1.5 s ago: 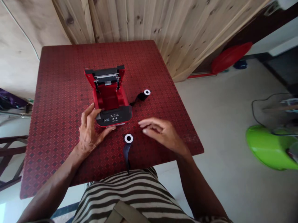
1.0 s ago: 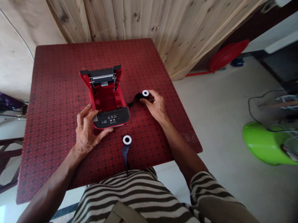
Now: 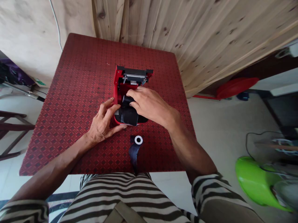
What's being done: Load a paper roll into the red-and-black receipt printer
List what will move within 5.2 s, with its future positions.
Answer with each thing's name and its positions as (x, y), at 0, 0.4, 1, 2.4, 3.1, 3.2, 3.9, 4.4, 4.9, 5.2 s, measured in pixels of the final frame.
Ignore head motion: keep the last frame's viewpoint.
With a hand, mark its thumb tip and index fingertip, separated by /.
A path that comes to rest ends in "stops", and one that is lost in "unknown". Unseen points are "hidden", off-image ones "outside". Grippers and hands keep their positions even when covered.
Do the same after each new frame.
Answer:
left hand: (126, 127)/(120, 106) (126, 127)/(120, 105) (125, 127)/(121, 105) (126, 125)/(131, 101) (125, 126)/(125, 103) (121, 125)/(121, 108) (119, 124)/(119, 110) (120, 124)/(117, 111) (121, 124)/(118, 108) (120, 125)/(119, 108)
right hand: (133, 101)/(128, 100) (131, 100)/(125, 100) (127, 111)/(124, 105) (138, 114)/(131, 113) (152, 110)/(153, 102) (157, 107)/(152, 102) (148, 109)/(139, 112) (146, 109)/(137, 109) (125, 100)/(122, 100) (126, 100)/(123, 102)

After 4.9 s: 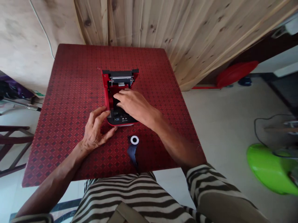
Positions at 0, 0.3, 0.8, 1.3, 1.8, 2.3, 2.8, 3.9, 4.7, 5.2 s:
red-and-black receipt printer: (120, 99) (121, 99) (121, 100) (121, 99) (121, 99) (122, 98) (122, 99) (125, 103) (123, 104) (123, 104)
black paper roll with white end: (118, 102) (119, 103) (158, 93) (151, 105) stops
black paper roll with white end: (134, 140) (134, 140) (134, 140) (134, 140) (133, 140) (122, 100) (121, 103) hidden hidden hidden
left hand: (116, 127)/(109, 111) (115, 128)/(111, 111) (116, 127)/(111, 111) (116, 127)/(110, 110) (116, 128)/(110, 111) (116, 128)/(111, 111) (116, 128)/(112, 111) (116, 103)/(121, 95) (123, 131)/(122, 105) (114, 127)/(112, 114)
right hand: (118, 102)/(115, 102) (119, 102)/(117, 105) (152, 98)/(156, 90) (149, 112)/(155, 101) (135, 142)/(130, 136) (128, 102)/(119, 99) (123, 102)/(120, 105) (125, 116)/(124, 118) (128, 116)/(126, 107) (134, 123)/(139, 107)

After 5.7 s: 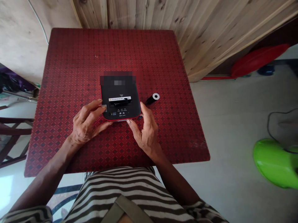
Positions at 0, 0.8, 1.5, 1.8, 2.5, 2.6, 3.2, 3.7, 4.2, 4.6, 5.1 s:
red-and-black receipt printer: (120, 98) (120, 95) (120, 91) (120, 91) (119, 92) (119, 91) (118, 91) (119, 90) (120, 89) (120, 89) (117, 91)
black paper roll with white end: (154, 98) (154, 98) (154, 98) (154, 98) (154, 98) (154, 98) (154, 98) (163, 93) (118, 95) (118, 97) (118, 97)
black paper roll with white end: hidden (119, 97) (118, 95) (119, 94) (128, 141) (128, 139) (126, 141) stops
left hand: (110, 123)/(107, 108) (112, 122)/(106, 109) (115, 123)/(108, 103) (115, 123)/(109, 104) (115, 123)/(108, 104) (115, 123)/(108, 104) (115, 123)/(108, 103) (115, 123)/(109, 104) (116, 124)/(108, 104) (116, 124)/(108, 103) (100, 100)/(89, 68)
right hand: (129, 121)/(140, 101) (129, 119)/(139, 103) (119, 94)/(115, 96) (119, 98)/(116, 98) (130, 145)/(123, 137) (128, 143)/(123, 135) (154, 104)/(159, 91) (155, 104)/(148, 83) (125, 95)/(118, 94) (120, 95)/(116, 95) (120, 119)/(117, 110)

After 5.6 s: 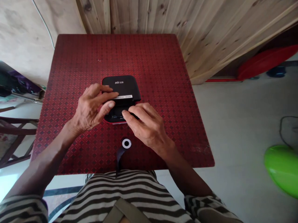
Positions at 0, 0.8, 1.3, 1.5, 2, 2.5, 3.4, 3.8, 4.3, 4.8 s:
red-and-black receipt printer: (121, 100) (120, 101) (121, 99) (121, 99) (121, 100) (121, 100) (120, 95) (120, 96) (119, 94) (121, 93)
black paper roll with white end: hidden hidden hidden hidden hidden hidden (118, 99) (136, 95) (158, 110) (158, 110)
left hand: (112, 104)/(118, 94) (118, 128)/(115, 101) (114, 124)/(107, 108) (113, 124)/(107, 108) (112, 123)/(106, 108) (113, 124)/(106, 110) (113, 124)/(106, 109) (113, 125)/(105, 108) (113, 126)/(105, 108) (114, 127)/(106, 108)
right hand: (129, 117)/(120, 116) (135, 114)/(134, 105) (141, 106)/(134, 109) (142, 106)/(134, 111) (141, 108)/(135, 113) (141, 107)/(133, 110) (119, 97)/(117, 98) (136, 100)/(135, 93) (153, 113)/(157, 107) (129, 145)/(122, 136)

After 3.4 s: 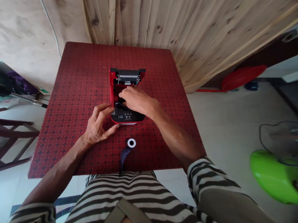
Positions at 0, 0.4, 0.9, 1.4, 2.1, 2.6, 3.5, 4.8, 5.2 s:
black paper roll with white end: (123, 101) (144, 97) (160, 113) stops
black paper roll with white end: (131, 143) (131, 143) (131, 143) (132, 143) (125, 100) (126, 101) (127, 100) hidden hidden
left hand: (119, 125)/(114, 109) (119, 125)/(114, 109) (119, 126)/(114, 108) (120, 127)/(114, 108) (120, 126)/(115, 109) (120, 126)/(115, 108) (128, 70)/(117, 37) (124, 126)/(122, 102) (116, 124)/(114, 109)
right hand: (124, 100)/(122, 100) (143, 102)/(142, 95) (154, 116)/(158, 110) (133, 145)/(127, 136) (128, 100)/(122, 99) (130, 99)/(122, 102) (135, 110)/(130, 115) (148, 110)/(147, 102) (148, 113)/(142, 105)

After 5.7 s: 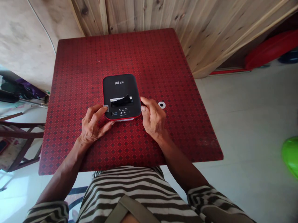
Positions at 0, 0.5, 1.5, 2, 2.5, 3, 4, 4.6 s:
red-and-black receipt printer: (122, 98) (121, 97) (120, 92) stops
black paper roll with white end: (161, 105) (161, 105) (161, 105) (161, 105) (161, 105) (161, 105) (121, 96) (120, 100)
black paper roll with white end: hidden hidden (119, 95) (124, 92) (127, 139) stops
right hand: (143, 108)/(137, 100) (142, 107)/(137, 98) (121, 92)/(117, 93) (128, 98)/(123, 91) (128, 142)/(124, 134) (160, 113)/(165, 98) (125, 94)/(120, 96) (123, 95)/(117, 96)

